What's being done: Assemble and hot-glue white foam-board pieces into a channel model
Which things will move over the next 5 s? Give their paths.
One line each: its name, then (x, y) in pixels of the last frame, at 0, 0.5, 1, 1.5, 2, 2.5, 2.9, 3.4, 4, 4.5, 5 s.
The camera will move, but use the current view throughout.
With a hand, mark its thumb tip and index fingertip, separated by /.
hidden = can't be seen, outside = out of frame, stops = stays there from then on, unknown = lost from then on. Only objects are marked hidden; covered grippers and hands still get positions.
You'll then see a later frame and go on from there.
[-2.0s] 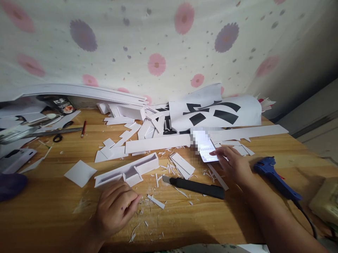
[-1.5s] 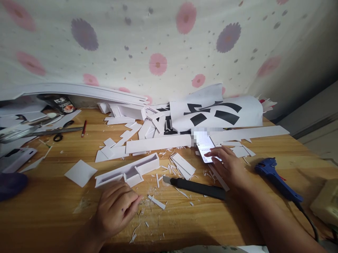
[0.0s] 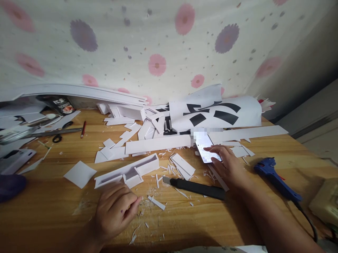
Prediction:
left hand: (138, 193)/(137, 202) (137, 194)/(133, 209) (138, 193)/(133, 211) (137, 193)/(133, 211) (136, 195)/(135, 208) (136, 195)/(133, 210) (135, 194)/(132, 210) (136, 195)/(134, 209) stops
right hand: (213, 157)/(207, 151) (213, 156)/(208, 150) (218, 154)/(214, 151) (222, 152)/(218, 149) (217, 154)/(214, 152) (216, 155)/(211, 155) (217, 156)/(212, 155) (224, 153)/(223, 156) (216, 157)/(212, 155) (221, 154)/(217, 154) (221, 154)/(217, 152)

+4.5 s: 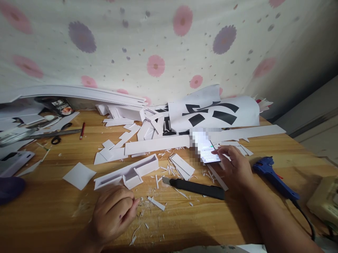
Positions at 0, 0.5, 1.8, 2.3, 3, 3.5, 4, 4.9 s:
right hand: (219, 154)/(216, 154) (220, 153)/(216, 152) (212, 158)/(207, 154) (217, 153)/(213, 148) (225, 155)/(221, 156) (217, 157)/(213, 156) (220, 155)/(216, 154) (218, 155)/(215, 151)

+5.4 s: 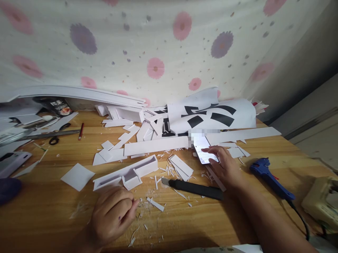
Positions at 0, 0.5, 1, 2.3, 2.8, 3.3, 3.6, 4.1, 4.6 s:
left hand: (135, 196)/(133, 212) (134, 196)/(132, 211) (134, 195)/(132, 210) (134, 195)/(131, 210) (133, 198)/(131, 212) (130, 196)/(130, 205) (131, 196)/(132, 202) (102, 187)/(98, 188) (114, 185)/(115, 166)
right hand: (211, 158)/(206, 152) (214, 157)/(209, 152) (222, 157)/(218, 158) (218, 155)/(213, 149) (212, 149)/(209, 143) (220, 145)/(220, 143) (220, 144)/(221, 141) (223, 142)/(224, 139) (223, 143)/(220, 141)

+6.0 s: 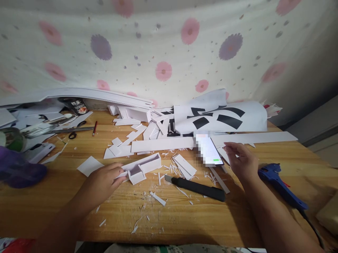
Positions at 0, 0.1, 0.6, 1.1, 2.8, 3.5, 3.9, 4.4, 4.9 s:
white foam-board channel model: (133, 170) (133, 170) (132, 169) (133, 169) hidden (138, 161) (150, 165) (144, 161) (147, 168)
right hand: (226, 147)/(223, 145) (226, 147)/(223, 145) (226, 147)/(223, 145) (226, 147)/(223, 145) (160, 164)/(163, 171) (159, 170)/(162, 176) (152, 179)/(158, 186) (163, 166)/(162, 169) (156, 178)/(150, 172)

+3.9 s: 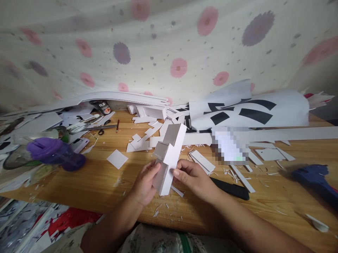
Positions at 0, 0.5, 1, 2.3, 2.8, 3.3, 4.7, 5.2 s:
white foam-board channel model: (169, 157) (163, 154) (166, 160) (158, 150) (173, 156) (173, 158) (166, 160) (166, 160)
left hand: (163, 163)/(165, 163) (161, 168)/(160, 165) (158, 172)/(156, 170) (149, 164)/(147, 167) (172, 180)/(167, 164) (158, 170)/(159, 160) (169, 163)/(166, 147) (169, 164)/(165, 147)
right hand: (172, 170)/(177, 177) (182, 158)/(181, 162) (176, 169)/(169, 164) (167, 179)/(165, 155) (175, 166)/(171, 152) (176, 162)/(173, 154) (173, 166)/(166, 154) (172, 166)/(166, 154)

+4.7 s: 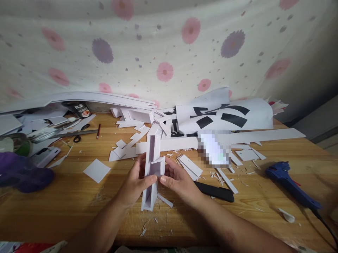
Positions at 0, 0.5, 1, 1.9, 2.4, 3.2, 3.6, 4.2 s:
white foam-board channel model: (153, 170) (153, 170) (153, 171) (149, 161) (146, 161) (150, 185) (148, 187) (148, 188)
left hand: (157, 173)/(153, 154) (157, 174)/(153, 154) (156, 174)/(152, 155) (148, 163)/(143, 150) (145, 162)/(139, 149) (152, 172)/(151, 155) (154, 171)/(153, 156) (154, 172)/(154, 158)
right hand: (160, 177)/(153, 162) (160, 177)/(153, 163) (160, 176)/(154, 163) (160, 177)/(158, 158) (153, 188)/(156, 159) (158, 191)/(155, 168) (156, 194)/(154, 175) (156, 195)/(153, 178)

